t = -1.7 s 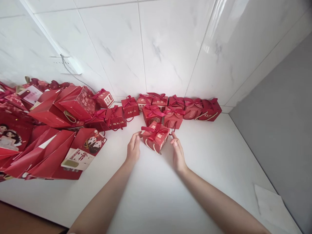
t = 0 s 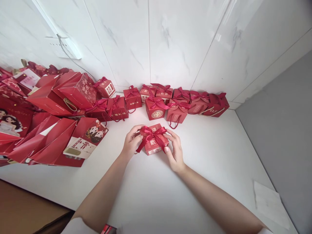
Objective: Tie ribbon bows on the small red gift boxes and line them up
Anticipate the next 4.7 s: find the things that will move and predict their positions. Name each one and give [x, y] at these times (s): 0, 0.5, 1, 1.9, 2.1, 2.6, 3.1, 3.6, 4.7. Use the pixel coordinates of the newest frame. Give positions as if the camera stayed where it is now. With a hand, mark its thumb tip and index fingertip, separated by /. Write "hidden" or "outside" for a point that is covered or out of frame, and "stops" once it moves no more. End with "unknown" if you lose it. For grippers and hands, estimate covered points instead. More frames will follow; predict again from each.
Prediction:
left hand: [143, 135]/[146, 127] [142, 133]/[141, 131] [146, 138]/[149, 132] [147, 140]/[149, 129] [148, 141]/[151, 131] [149, 141]/[147, 128] [151, 142]/[146, 128] [152, 142]/[152, 131] [149, 148]/[143, 155]
right hand: [166, 146]/[164, 136] [165, 145]/[165, 133] [163, 144]/[163, 131] [159, 147]/[163, 131] [158, 146]/[161, 131] [158, 147]/[162, 131] [158, 146]/[162, 131] [161, 150]/[164, 135] [164, 146]/[164, 133]

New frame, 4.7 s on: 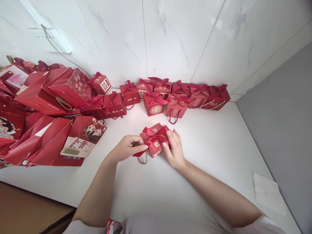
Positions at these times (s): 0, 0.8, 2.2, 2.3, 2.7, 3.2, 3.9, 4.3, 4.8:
small red gift box with ribbon bow, gold handles and double-happiness panel: [156, 140] [155, 139] [155, 140] [155, 140] [155, 140] [154, 139] [155, 135] [152, 132] [150, 131]
left hand: [149, 146]/[143, 152] [146, 146]/[139, 151] [142, 155]/[138, 158] [140, 156]/[136, 158] [131, 131]/[131, 134] [148, 136]/[148, 130] [150, 153]/[136, 121] [150, 147]/[146, 127] [140, 132]/[146, 127]
right hand: [163, 142]/[163, 129] [164, 142]/[164, 130] [163, 143]/[162, 131] [163, 143]/[162, 131] [163, 144]/[163, 129] [161, 144]/[162, 130] [167, 144]/[172, 130] [168, 137]/[167, 125] [158, 145]/[162, 125]

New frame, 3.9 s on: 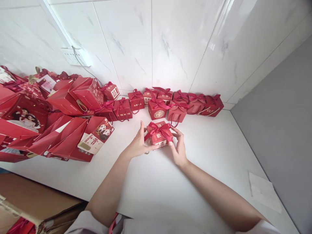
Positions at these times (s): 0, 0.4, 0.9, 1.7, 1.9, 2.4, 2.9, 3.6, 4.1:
small red gift box with ribbon bow, gold handles and double-happiness panel: [159, 135] [156, 133] [154, 132] [139, 122] [139, 121] [136, 122] [148, 131] [149, 137] [151, 138]
left hand: [155, 149]/[143, 122] [154, 145]/[151, 128] [146, 131]/[151, 128] [134, 126]/[152, 126] [132, 125]/[149, 125] [132, 126]/[150, 124] [141, 144]/[149, 135] [133, 128]/[133, 122] [155, 142]/[153, 124]
right hand: [170, 141]/[174, 129] [171, 136]/[169, 126] [161, 142]/[165, 126] [166, 137]/[166, 133] [165, 138]/[163, 137] [164, 139]/[163, 137] [174, 135]/[173, 129] [178, 131]/[170, 131] [174, 131]/[170, 132]

